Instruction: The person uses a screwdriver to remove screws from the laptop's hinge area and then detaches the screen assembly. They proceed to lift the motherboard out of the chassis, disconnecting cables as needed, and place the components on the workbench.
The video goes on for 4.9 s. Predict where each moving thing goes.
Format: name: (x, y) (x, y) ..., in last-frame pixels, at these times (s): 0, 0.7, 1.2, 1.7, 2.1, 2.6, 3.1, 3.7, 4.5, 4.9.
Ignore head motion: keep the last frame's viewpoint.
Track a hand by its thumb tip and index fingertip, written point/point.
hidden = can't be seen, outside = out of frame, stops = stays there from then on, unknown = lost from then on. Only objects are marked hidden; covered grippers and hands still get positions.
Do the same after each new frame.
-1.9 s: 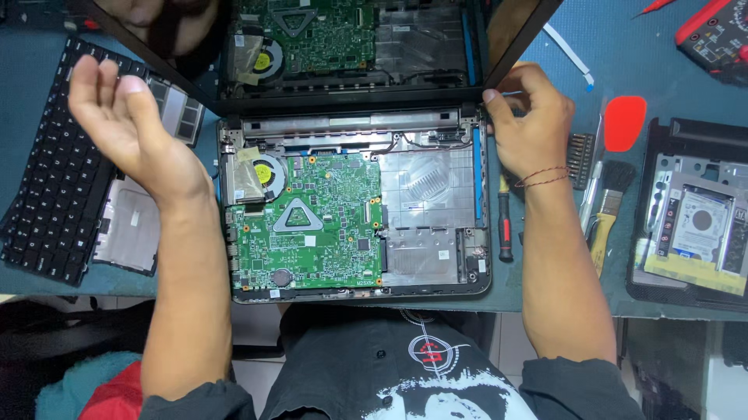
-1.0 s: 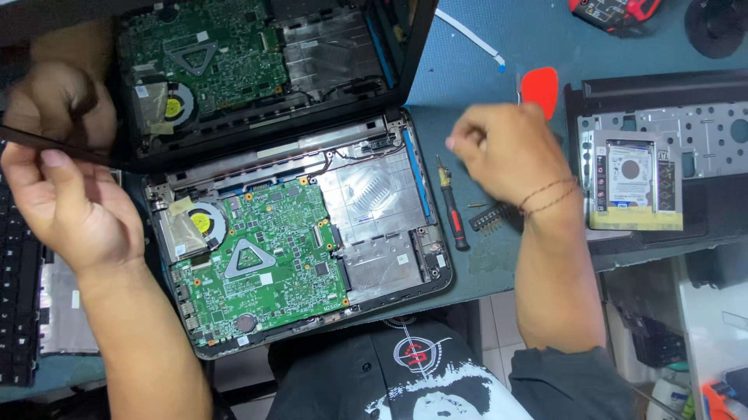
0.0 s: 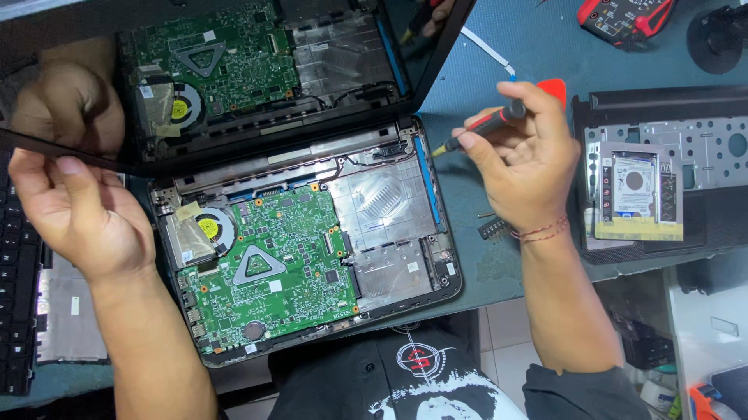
black and red precision screwdriver: (477, 129) (440, 123) (436, 125) (434, 132) (425, 130) (423, 135) hidden hidden hidden hidden
right hand: (463, 134)/(503, 92) (433, 132)/(450, 98) (428, 133)/(440, 105) (423, 131)/(435, 112) (423, 136)/(421, 118) (436, 146)/(416, 121) (419, 145)/(428, 138) (423, 141)/(440, 136) (436, 153)/(411, 146) (430, 143)/(418, 142)

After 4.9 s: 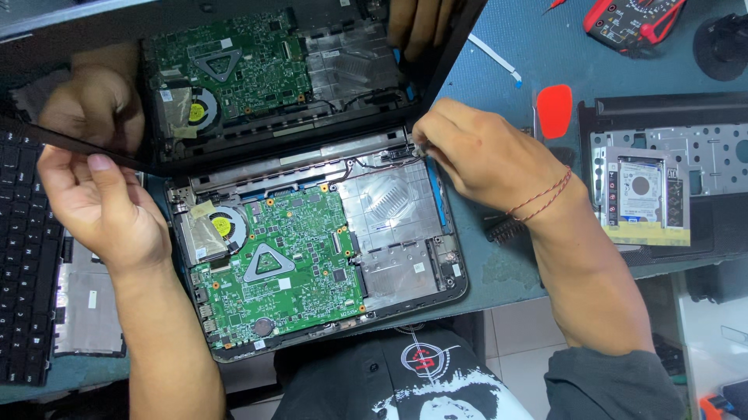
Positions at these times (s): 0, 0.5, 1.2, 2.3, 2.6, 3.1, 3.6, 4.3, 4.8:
black and red precision screwdriver: hidden hidden hidden (439, 135) (445, 135) (442, 127) (490, 133) (497, 170) (466, 173)
left hand: (97, 158)/(68, 139) (101, 156)/(74, 143) (100, 157)/(75, 143) (101, 156)/(81, 148) (101, 158)/(76, 144) (104, 158)/(78, 146) (105, 157)/(82, 147) (108, 158)/(81, 146) (96, 154)/(70, 137)
right hand: (437, 145)/(426, 144) (428, 144)/(442, 145) (438, 153)/(432, 145) (449, 140)/(416, 115) (422, 137)/(437, 122) (428, 136)/(430, 116) (477, 124)/(494, 121) (497, 161)/(512, 178) (470, 171)/(473, 176)

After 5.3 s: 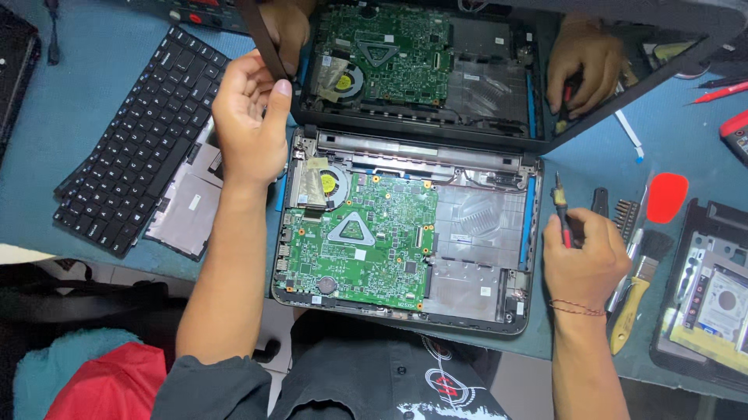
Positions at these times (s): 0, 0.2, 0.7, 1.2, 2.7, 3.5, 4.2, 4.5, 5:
black and red precision screwdriver: (563, 218) (566, 215) hidden hidden (587, 249) (580, 218) (559, 229) (556, 229) (556, 235)
left hand: (284, 82)/(273, 57) (286, 83)/(275, 57) (288, 80)/(275, 57) (334, 108)/(333, 108) (454, 218)/(460, 206) (510, 202)/(517, 184) (529, 201)/(534, 201) (525, 197)/(533, 197) (540, 216)/(551, 223)
right hand: (561, 219)/(570, 213) (559, 210)/(576, 202) (569, 154)/(599, 126) (563, 145)/(581, 127) (572, 152)/(589, 131) (570, 212)/(576, 207) (549, 226)/(544, 217) (555, 227)/(542, 218) (539, 225)/(528, 214)

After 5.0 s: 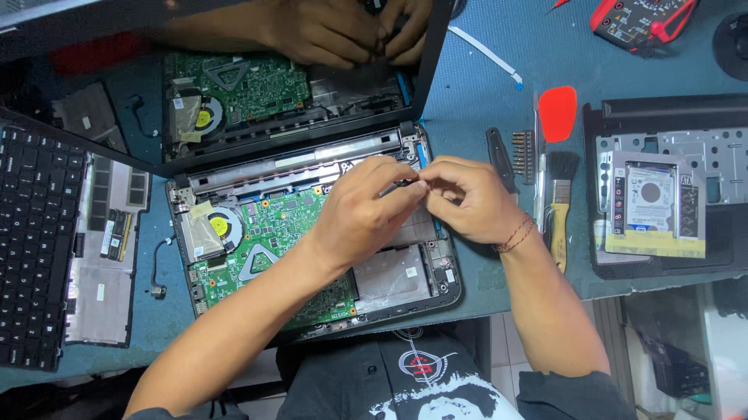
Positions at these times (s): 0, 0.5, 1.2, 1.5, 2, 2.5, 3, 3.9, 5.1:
black and red precision screwdriver: (441, 197) (441, 204) (427, 191) (424, 189) (456, 168) (474, 129) (422, 123) (415, 125) (423, 121)
left hand: (414, 187)/(423, 191) (405, 197)/(409, 196) (362, 171)/(364, 175) (366, 183)/(366, 188) (389, 164)/(400, 145) (391, 168)/(403, 157) (393, 171)/(403, 158) (389, 171)/(404, 157) (386, 173)/(408, 158)
right hand: (428, 192)/(413, 184) (415, 203)/(409, 192) (426, 194)/(416, 176) (429, 181)/(420, 171) (454, 178)/(448, 139) (454, 137)/(448, 122) (415, 130)/(416, 118) (410, 135)/(408, 122) (419, 128)/(442, 91)

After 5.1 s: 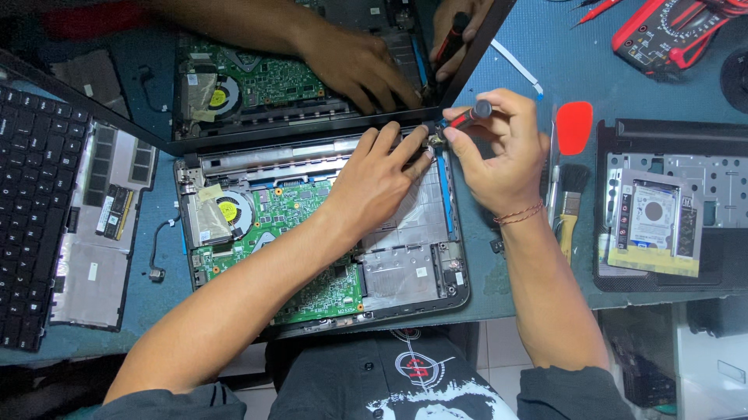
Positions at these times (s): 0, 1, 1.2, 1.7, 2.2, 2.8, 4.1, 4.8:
black and red precision screwdriver: (460, 120) (455, 122) (458, 117) (450, 123) (453, 120) (453, 119) (458, 116) (487, 111)
right hand: (452, 127)/(480, 92) (449, 126)/(464, 92) (449, 124)/(470, 87) (438, 130)/(464, 92) (448, 129)/(462, 94) (447, 126)/(464, 88) (452, 123)/(474, 86) (497, 99)/(530, 70)

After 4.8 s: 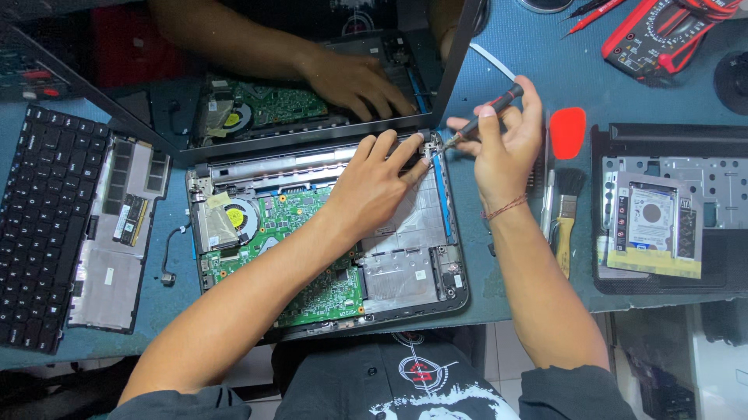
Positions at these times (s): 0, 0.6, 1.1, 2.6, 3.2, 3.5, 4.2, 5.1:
black and red precision screwdriver: (479, 119) (466, 113) (465, 121) (464, 125) (466, 124) (466, 123) (465, 123) (453, 127)
left hand: (406, 177)/(428, 157) (407, 174)/(415, 161) (409, 170)/(411, 163) (422, 186)/(423, 166) (425, 174)/(426, 164) (422, 174)/(418, 170) (417, 168)/(418, 162) (167, 175)/(166, 147)
right hand: (487, 107)/(518, 80) (468, 103)/(496, 68) (467, 106)/(498, 70) (464, 118)/(487, 78) (465, 115)/(489, 77) (465, 116)/(489, 77) (464, 115)/(483, 77) (449, 119)/(474, 82)

